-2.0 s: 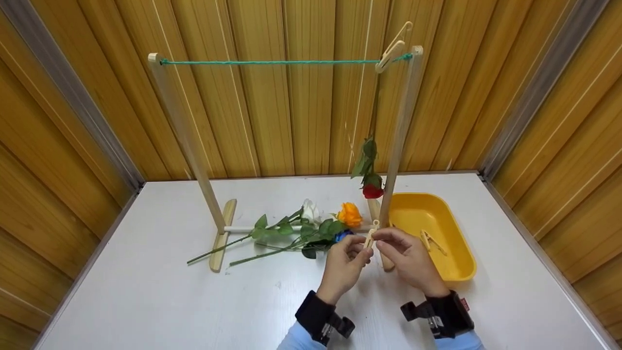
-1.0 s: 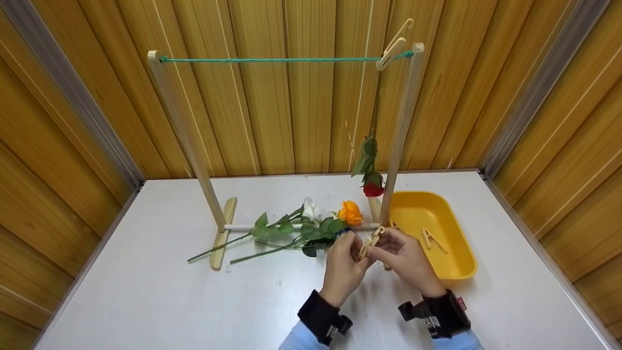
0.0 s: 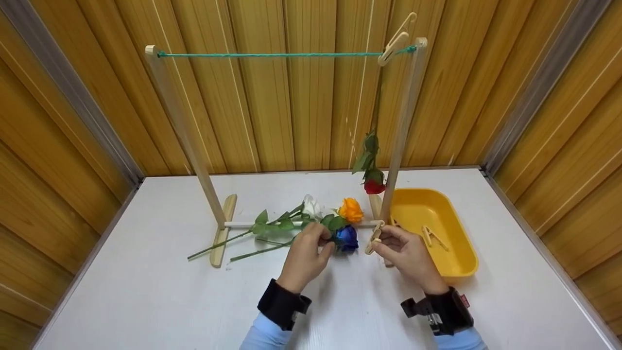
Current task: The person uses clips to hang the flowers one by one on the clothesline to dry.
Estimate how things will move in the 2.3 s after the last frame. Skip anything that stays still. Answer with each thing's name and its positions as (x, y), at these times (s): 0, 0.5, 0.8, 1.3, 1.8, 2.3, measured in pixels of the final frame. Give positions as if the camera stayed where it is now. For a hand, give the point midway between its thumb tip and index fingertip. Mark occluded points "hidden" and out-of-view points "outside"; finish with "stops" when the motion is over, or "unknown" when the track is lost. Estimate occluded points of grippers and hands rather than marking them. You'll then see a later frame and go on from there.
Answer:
left hand: (337, 245) (300, 231) (281, 227) (275, 235) (271, 245) (274, 235)

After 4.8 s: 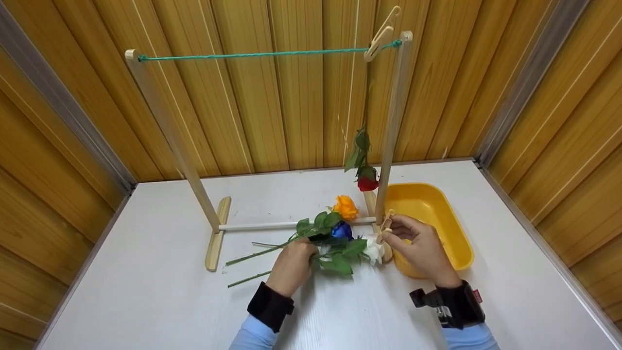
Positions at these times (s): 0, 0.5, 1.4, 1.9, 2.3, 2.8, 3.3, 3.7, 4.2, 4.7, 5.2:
white rose: (324, 259) (324, 264) (320, 268) (321, 269) (320, 269) (319, 269) (315, 263) (310, 250) (307, 241) (307, 231) (310, 215)
beige hooked clip: (385, 227) (385, 226) (383, 228) (382, 228) (382, 228) (382, 229) (382, 229) (383, 228) (382, 228) (381, 229) (372, 217)
left hand: (316, 262) (316, 264) (291, 274) (296, 275) (292, 276) (296, 274) (294, 262) (292, 241) (291, 229) (297, 218) (306, 195)
right hand: (388, 232) (389, 231) (386, 234) (385, 233) (385, 234) (385, 235) (385, 234) (385, 234) (384, 235) (383, 235) (375, 223)

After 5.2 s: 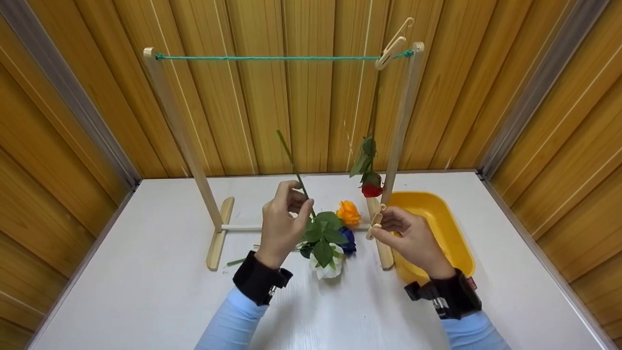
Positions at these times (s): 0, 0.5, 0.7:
white rose: (315, 218) (314, 201) (315, 195)
beige hooked clip: (376, 223) (370, 180) (370, 161)
left hand: (312, 198) (319, 171) (323, 163)
right hand: (378, 229) (375, 188) (374, 169)

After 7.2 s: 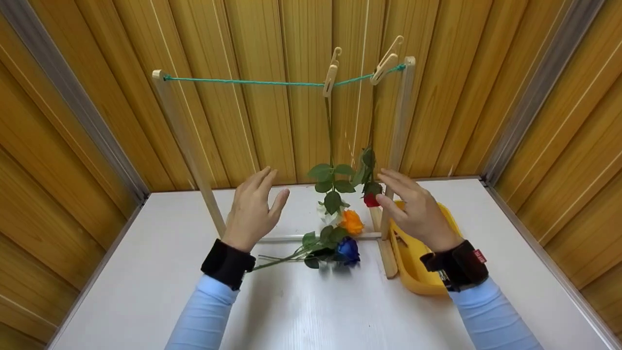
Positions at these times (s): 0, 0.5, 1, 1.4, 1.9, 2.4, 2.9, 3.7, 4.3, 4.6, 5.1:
left hand: (287, 184) (289, 211) (287, 237) (291, 242) (300, 248) (315, 251) (333, 256) (388, 260) (397, 264) unknown
right hand: (384, 190) (386, 216) (395, 234) (399, 242) (405, 241) (417, 240) (433, 245) (436, 256) (431, 262) (432, 255) (428, 245)

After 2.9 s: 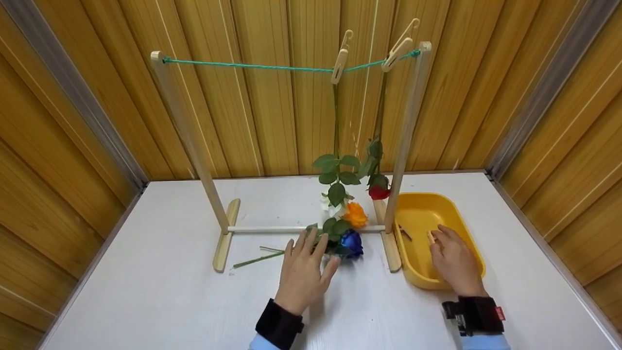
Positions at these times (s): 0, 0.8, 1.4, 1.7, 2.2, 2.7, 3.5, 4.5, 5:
beige hooked clip: (431, 238) (435, 242) (436, 241) (436, 241) (430, 235) (397, 238) (376, 248) stops
left hand: (337, 249) (393, 254) (402, 259) unknown
right hand: (439, 240) (441, 251) (436, 257) (437, 249) (433, 239) (406, 246) (389, 249) (380, 246) (377, 245)

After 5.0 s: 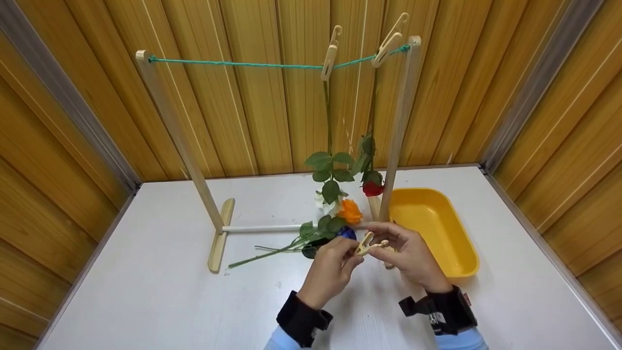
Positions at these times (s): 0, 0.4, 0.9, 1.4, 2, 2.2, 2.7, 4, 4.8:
blue rose: (317, 244) (317, 244) (317, 244) (317, 244) (320, 246) (321, 247) (324, 254) (337, 273) (332, 265)
left hand: (369, 258) (369, 257) (361, 259) (316, 248) (306, 257) (306, 260) (303, 260) (313, 278) (307, 277)

